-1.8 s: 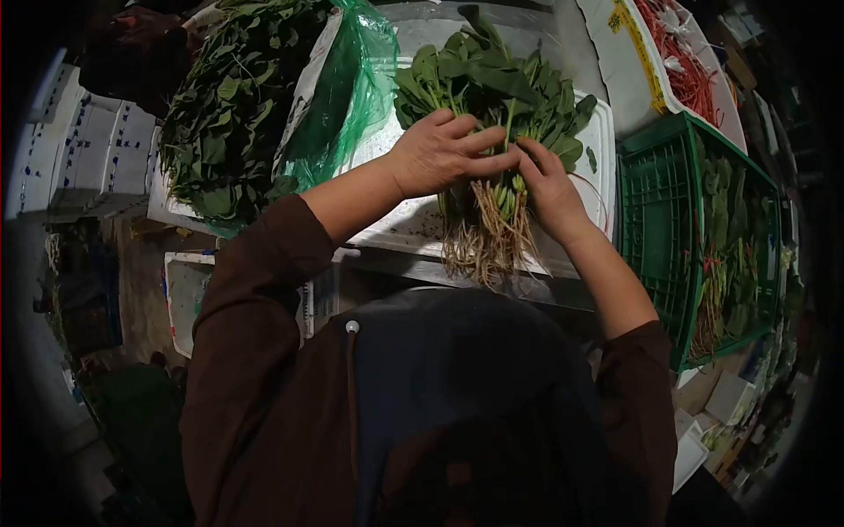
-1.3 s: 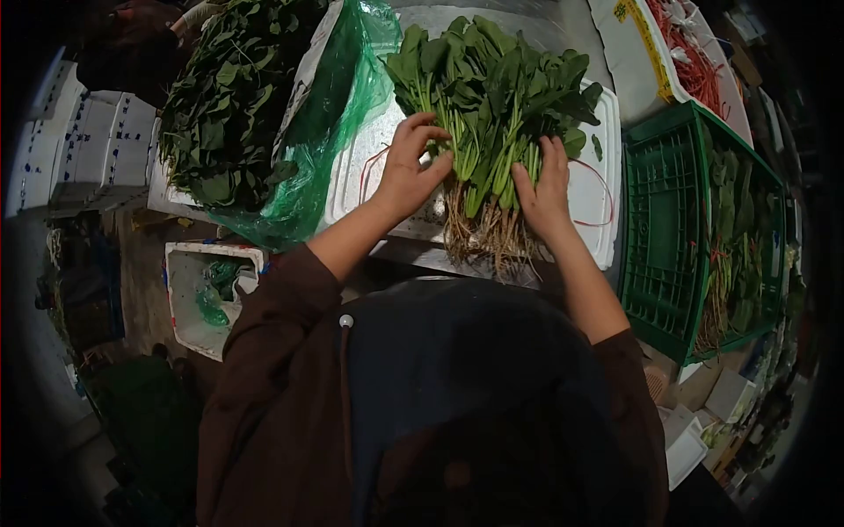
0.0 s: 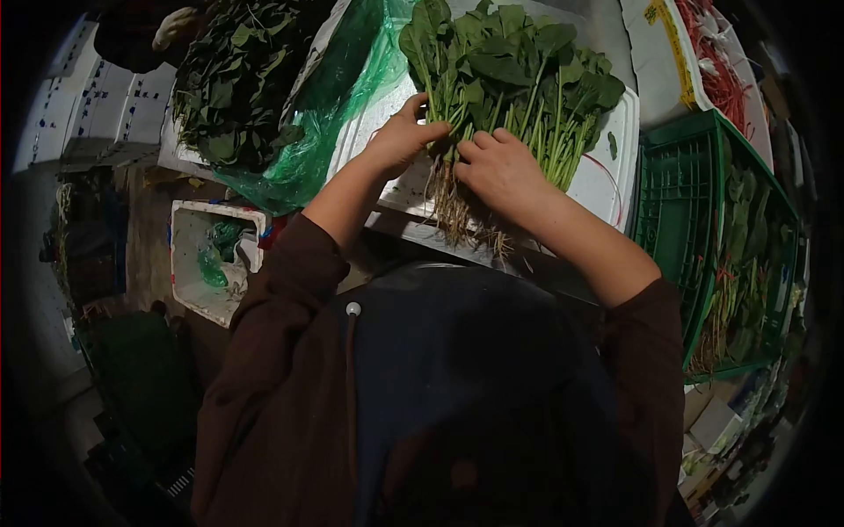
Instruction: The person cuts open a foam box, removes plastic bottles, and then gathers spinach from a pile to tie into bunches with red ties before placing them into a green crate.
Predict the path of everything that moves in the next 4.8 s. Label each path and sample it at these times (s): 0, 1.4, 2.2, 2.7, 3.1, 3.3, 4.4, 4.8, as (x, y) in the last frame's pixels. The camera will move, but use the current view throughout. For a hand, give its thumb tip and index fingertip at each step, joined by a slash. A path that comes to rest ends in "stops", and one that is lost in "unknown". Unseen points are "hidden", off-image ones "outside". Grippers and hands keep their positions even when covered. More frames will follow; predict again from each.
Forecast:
large bunch of spinach with roots: (501, 121) (509, 128) (459, 95) stops
handful of spinach with roots: hidden hidden hidden hidden hidden (181, 149) (205, 135) (204, 138)
small sprig of spinach: hidden hidden hidden (172, 97) (177, 79) (171, 35) hidden hidden
left hand: (447, 126)/(427, 97) (464, 123)/(448, 105) (375, 152)/(380, 141) (213, 217)/(236, 205) (201, 226)/(217, 215) (185, 202)/(197, 191) (187, 151)/(188, 142) (189, 154)/(185, 141)
right hand: (478, 177)/(469, 171) (575, 162)/(598, 142) (456, 55)/(466, 28) (163, 108)/(144, 97) (168, 89)/(170, 74) (141, 56)/(147, 38) (180, 137)/(182, 115) (183, 147)/(183, 121)

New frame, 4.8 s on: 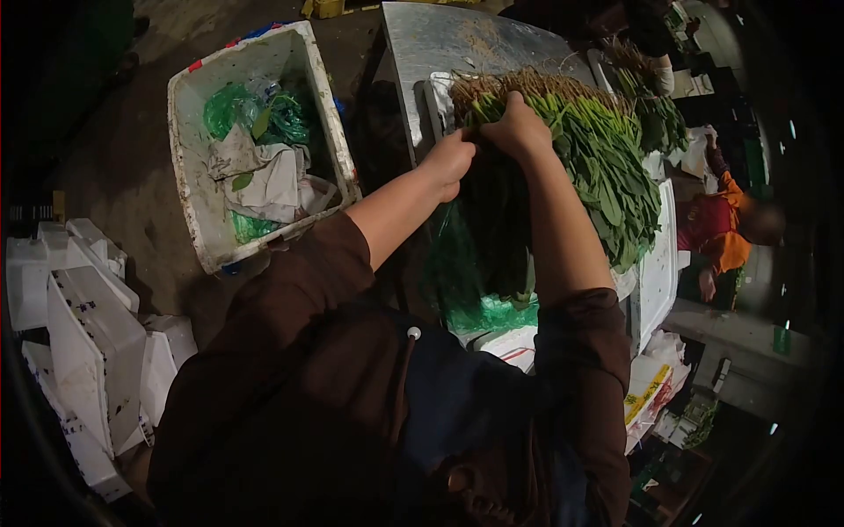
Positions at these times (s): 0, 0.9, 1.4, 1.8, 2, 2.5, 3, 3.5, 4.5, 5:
handful of spinach with roots: (498, 169) (504, 167) (523, 163) (569, 182) (599, 219) (641, 328) (619, 413) (631, 449) (607, 440) (628, 447)
left hand: (478, 152)/(491, 133) (482, 140)/(491, 126) (488, 135)/(486, 123) (523, 145)/(530, 125) (577, 172)/(593, 149) (575, 181)/(585, 155) (574, 391)/(607, 382) (553, 447)/(570, 436) (608, 453)/(617, 449) (573, 411)/(574, 390)
right hand: (482, 130)/(510, 110) (485, 120)/(512, 110) (501, 119)/(522, 105) (573, 152)/(569, 126) (608, 220)/(619, 178) (705, 379)/(712, 358) (648, 435)/(655, 421) (645, 466)/(650, 455) (597, 451)/(624, 432) (623, 449)/(637, 451)

